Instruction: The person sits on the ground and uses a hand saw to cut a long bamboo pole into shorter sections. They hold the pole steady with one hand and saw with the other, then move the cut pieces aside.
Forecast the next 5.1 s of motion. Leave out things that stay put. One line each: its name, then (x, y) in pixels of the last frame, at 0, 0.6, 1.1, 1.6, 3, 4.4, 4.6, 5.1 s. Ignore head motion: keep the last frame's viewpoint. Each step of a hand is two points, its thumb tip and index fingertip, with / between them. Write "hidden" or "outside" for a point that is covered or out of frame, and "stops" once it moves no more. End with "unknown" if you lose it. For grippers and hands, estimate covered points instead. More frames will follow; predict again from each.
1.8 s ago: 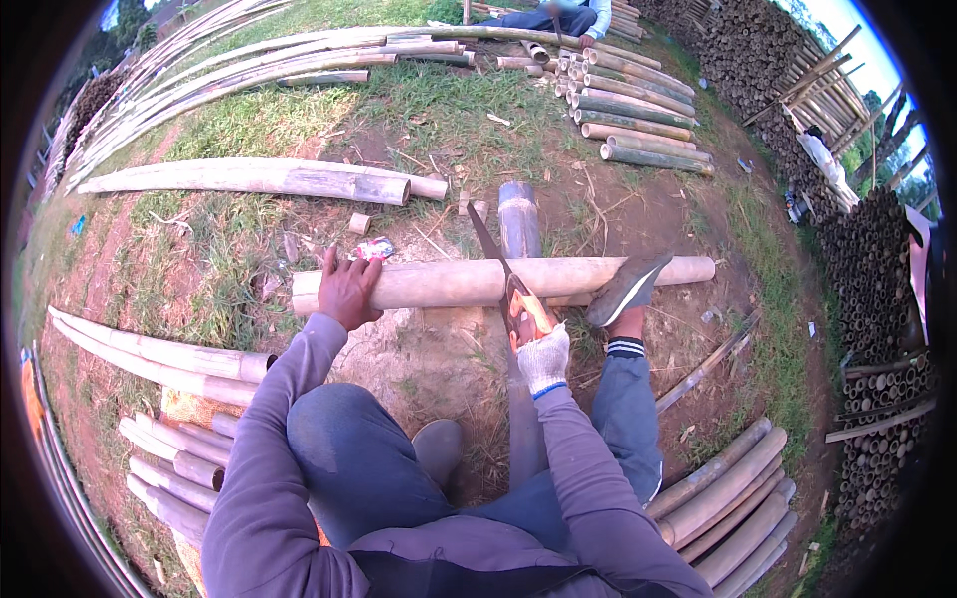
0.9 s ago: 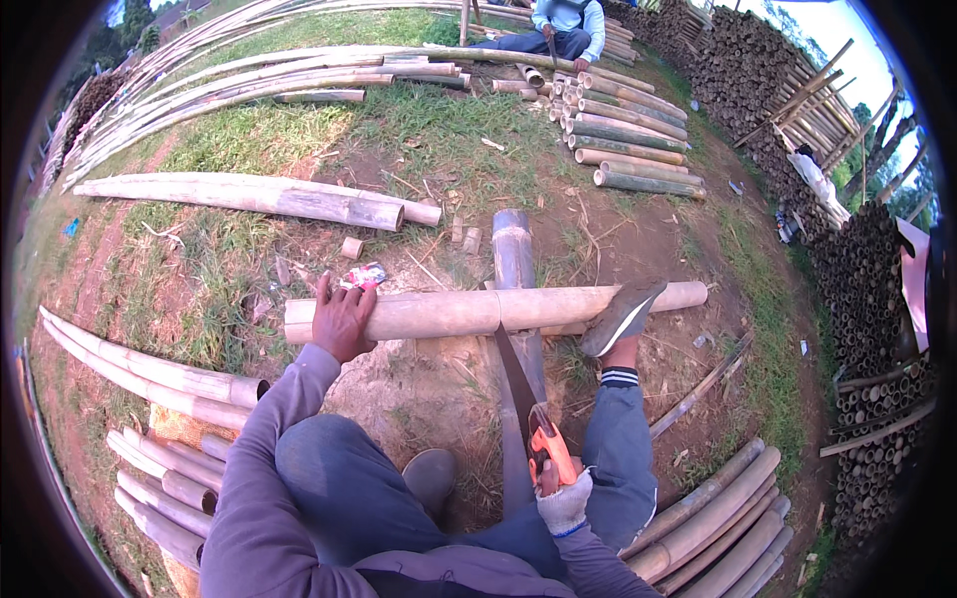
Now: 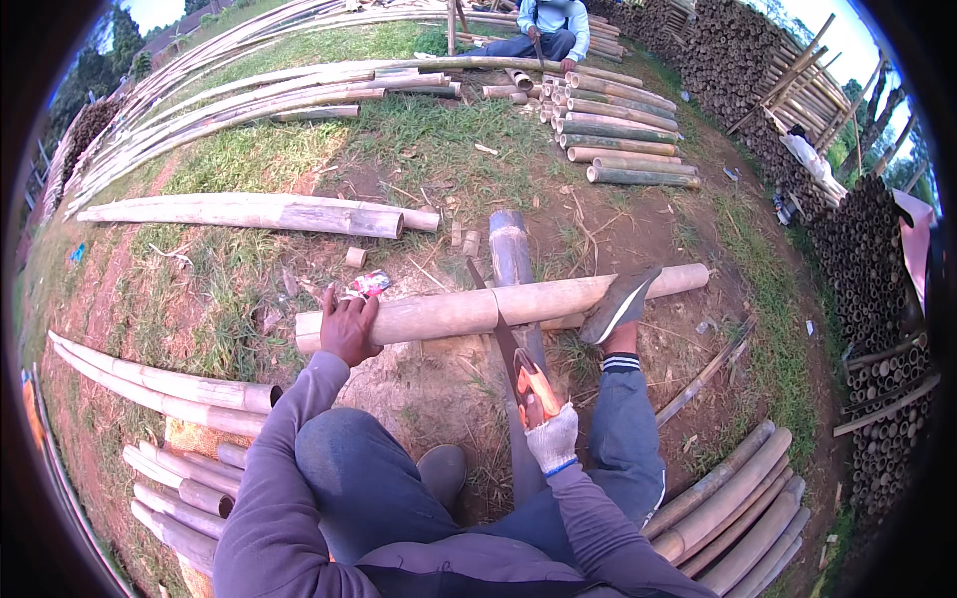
hand saw with orange handle: (511, 351) (528, 366) (533, 350) (512, 329) (523, 360) (508, 332) (508, 366) (440, 369)
short pale bamboo section: (396, 320) (405, 319) (412, 316) (400, 319) (405, 329) (406, 329) (403, 334) (389, 300)
left hand: (386, 343)/(385, 296) (380, 343)/(378, 296) (385, 344)/(384, 297) (383, 346)/(380, 298) (382, 358)/(378, 309) (382, 360)/(376, 312) (381, 366)/(373, 321) (390, 344)/(361, 305)
right hand: (537, 400)/(544, 403) (546, 427)/(551, 432) (539, 398)/(546, 401) (529, 378)/(536, 384) (535, 415)/(542, 417) (515, 378)/(529, 377) (531, 435)/(540, 427) (483, 426)/(492, 414)

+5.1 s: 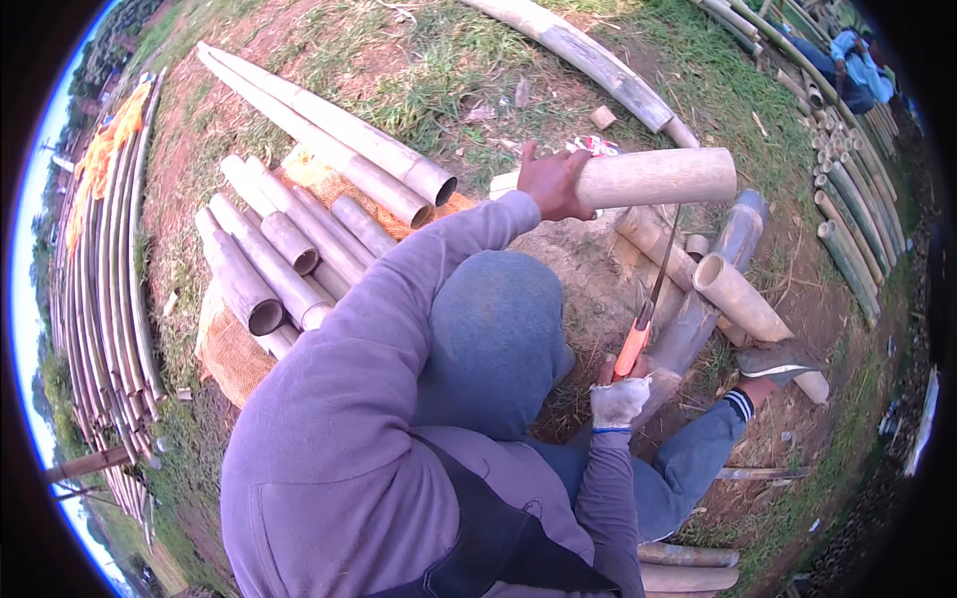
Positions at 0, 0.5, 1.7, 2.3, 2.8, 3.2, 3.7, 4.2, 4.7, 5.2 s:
hand saw with orange handle: (655, 292) (650, 233) (628, 295) stops
short pale bamboo section: (621, 179) (331, 143) (256, 327) (218, 358) hidden hidden hidden hidden hidden hidden
longer tan bamboo section: (760, 321) (760, 321) (760, 321) (760, 321) (769, 333) (771, 445) outside outside (640, 597) (653, 585)
left hand: (591, 218)/(585, 162) (377, 130)/(386, 124) (279, 332)/(275, 338) (275, 252)/(267, 219) (487, 348)/(480, 252) (502, 304)/(508, 231) (646, 334)/(690, 303) (627, 321)/(664, 292) (617, 323)/(653, 287) (607, 311)/(639, 271)
right hand: (612, 355)/(628, 351) (590, 373)/(599, 361) (591, 409)/(612, 399) (677, 352)/(683, 357) (760, 302)/(741, 303) (773, 440)/(765, 419) outside (595, 583)/outside (596, 579)/outside (614, 536)/(633, 534)

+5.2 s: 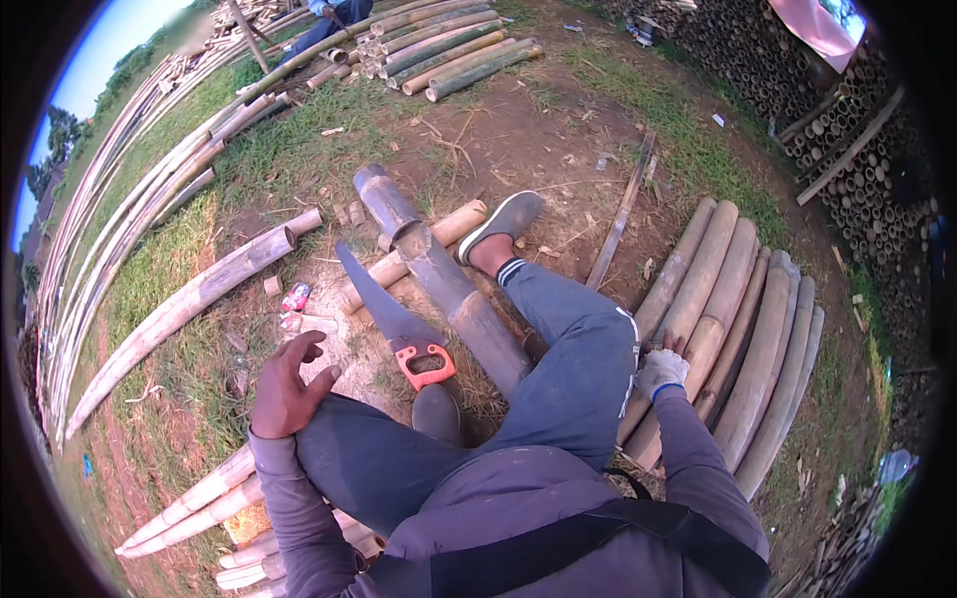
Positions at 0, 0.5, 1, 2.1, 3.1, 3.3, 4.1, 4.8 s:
longer tan bamboo section: (709, 329) (675, 313) stops
bamboo section with white blotches: (670, 280) (670, 280) (650, 244) (796, 327) (762, 347) stops
left hand: (336, 372)/(321, 337) (321, 375)/(309, 337) (327, 379)/(312, 346) (280, 315)/(277, 293) (321, 330)/(319, 316) (320, 338)/(314, 321) (323, 364)/(313, 351) (278, 360)/(272, 338)
right hand: (642, 370)/(648, 348) (629, 365)/(634, 357) (603, 304)/(621, 303) (729, 321)/(750, 318) (716, 379)/(745, 360) (612, 349)/(624, 325) (616, 307)/(619, 305) (560, 304)/(572, 278)

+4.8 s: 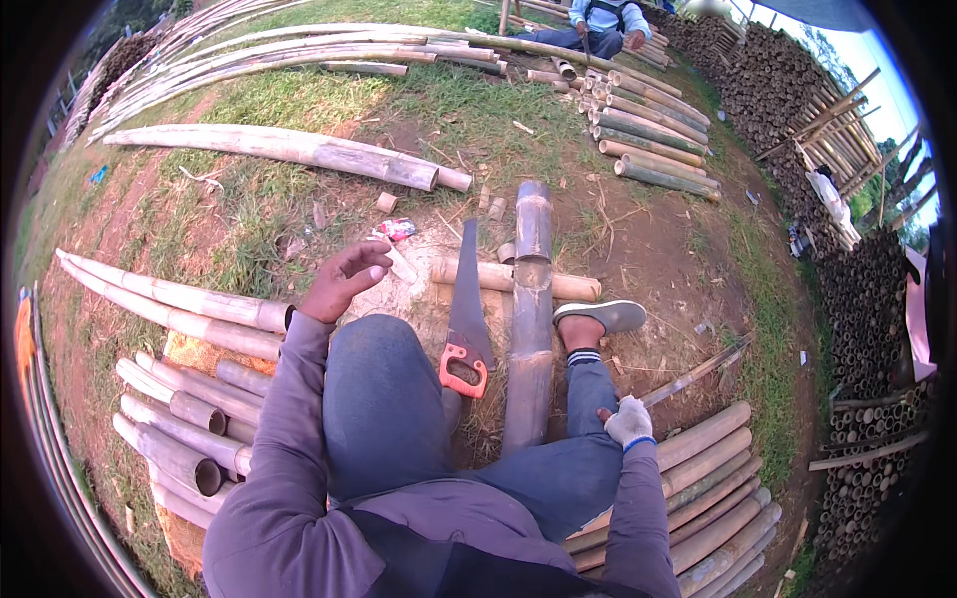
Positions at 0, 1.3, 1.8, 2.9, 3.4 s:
left hand: (382, 272)/(389, 250) (355, 299)/(376, 292) (505, 327)/(533, 288) (446, 333)/(457, 302) (447, 328)/(454, 295)
right hand: (602, 415)/(624, 404) (586, 418)/(623, 403) (580, 416)/(619, 407) (582, 418)/(605, 411) (582, 418)/(606, 409)

